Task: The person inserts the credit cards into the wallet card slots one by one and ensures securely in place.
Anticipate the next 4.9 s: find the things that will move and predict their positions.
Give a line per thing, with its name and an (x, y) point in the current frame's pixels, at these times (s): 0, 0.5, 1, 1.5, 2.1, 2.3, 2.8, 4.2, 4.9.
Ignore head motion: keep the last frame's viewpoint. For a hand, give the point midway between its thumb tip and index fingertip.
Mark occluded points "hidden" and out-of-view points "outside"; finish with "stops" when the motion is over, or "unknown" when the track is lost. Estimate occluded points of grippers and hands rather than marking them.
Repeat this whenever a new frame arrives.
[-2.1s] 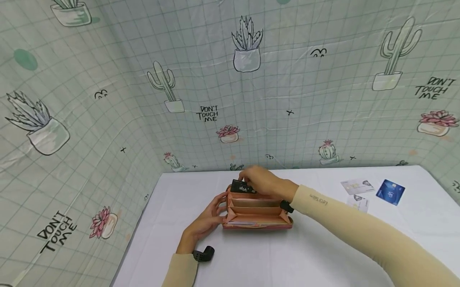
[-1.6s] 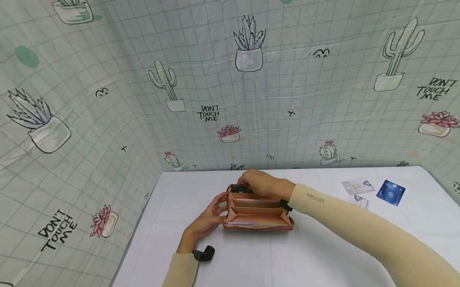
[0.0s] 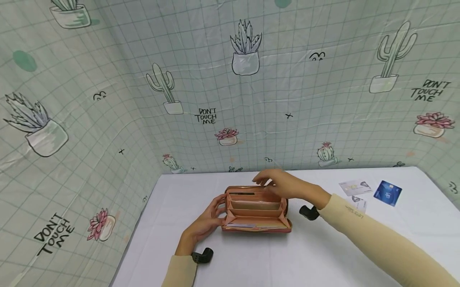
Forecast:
silver-white credit card: (357, 204) (357, 204) (357, 204) (357, 204) (357, 207) (357, 207) (355, 210) (319, 185) (291, 179)
right hand: (261, 185) (305, 183) (339, 193) (357, 202) (359, 206) (359, 207) (357, 208) (324, 179) (296, 171)

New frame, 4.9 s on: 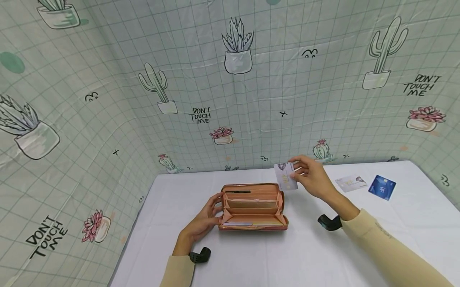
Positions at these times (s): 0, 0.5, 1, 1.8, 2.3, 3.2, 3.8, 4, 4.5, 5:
silver-white credit card: (285, 176) (274, 177) (271, 179) (265, 183) (263, 187) (262, 190) (256, 187) stops
right hand: (291, 168) (277, 169) (273, 173) (264, 178) (261, 182) (261, 187) (263, 189) (270, 185) (320, 175) (344, 175)

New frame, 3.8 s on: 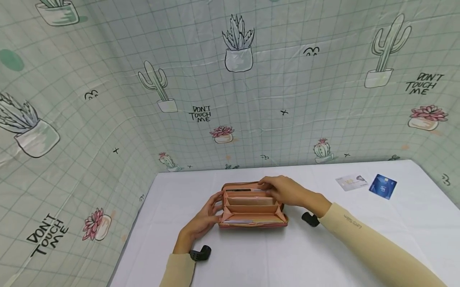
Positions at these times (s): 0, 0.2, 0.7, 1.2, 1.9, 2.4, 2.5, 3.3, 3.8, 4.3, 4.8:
silver-white credit card: (351, 183) (351, 183) (351, 183) (351, 183) (351, 181) (349, 184) (348, 187) (349, 191) (350, 191) (335, 189) (302, 182)
salmon-pink zip wallet: (253, 206) (253, 206) (250, 204) (246, 201) stops
right hand: (263, 188) (271, 184) (321, 174) (345, 174) (355, 176) (349, 181) (347, 184) (348, 189) (350, 189) (338, 182) (309, 174)

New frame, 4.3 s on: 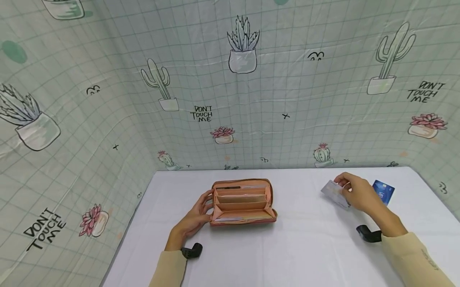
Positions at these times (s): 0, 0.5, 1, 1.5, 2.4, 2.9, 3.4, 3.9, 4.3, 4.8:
silver-white credit card: (336, 194) (305, 185) (277, 179) (250, 178) (235, 178) (231, 181) (229, 181) (229, 183) (227, 184) (226, 186)
right hand: (337, 186) (309, 177) (282, 172) (256, 172) (239, 172) (235, 175) (232, 175) (230, 177) (227, 177) (225, 181)

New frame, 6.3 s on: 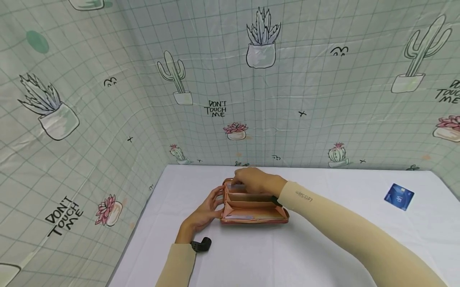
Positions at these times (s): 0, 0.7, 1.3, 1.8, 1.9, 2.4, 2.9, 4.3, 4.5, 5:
blue credit card: (399, 197) (399, 197) (399, 197) (399, 197) (399, 197) (399, 197) (399, 197) hidden (394, 198) (368, 188)
right hand: (237, 187) (241, 185) (286, 173) (333, 177) (342, 178) (377, 184) (404, 187) unknown

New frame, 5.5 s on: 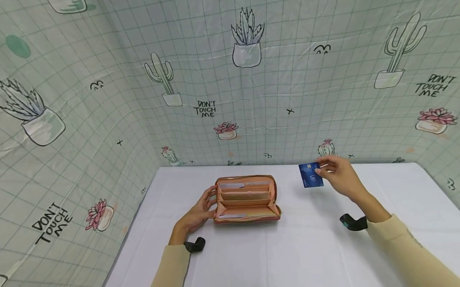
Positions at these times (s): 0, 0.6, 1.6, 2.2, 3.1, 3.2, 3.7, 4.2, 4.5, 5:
blue credit card: (311, 175) (278, 172) (260, 175) (256, 177) (256, 179) (256, 179) (255, 181) stops
right hand: (315, 167) (283, 163) (263, 168) (258, 170) (253, 174) (253, 175) (251, 178) (258, 179) (258, 180) (258, 183)

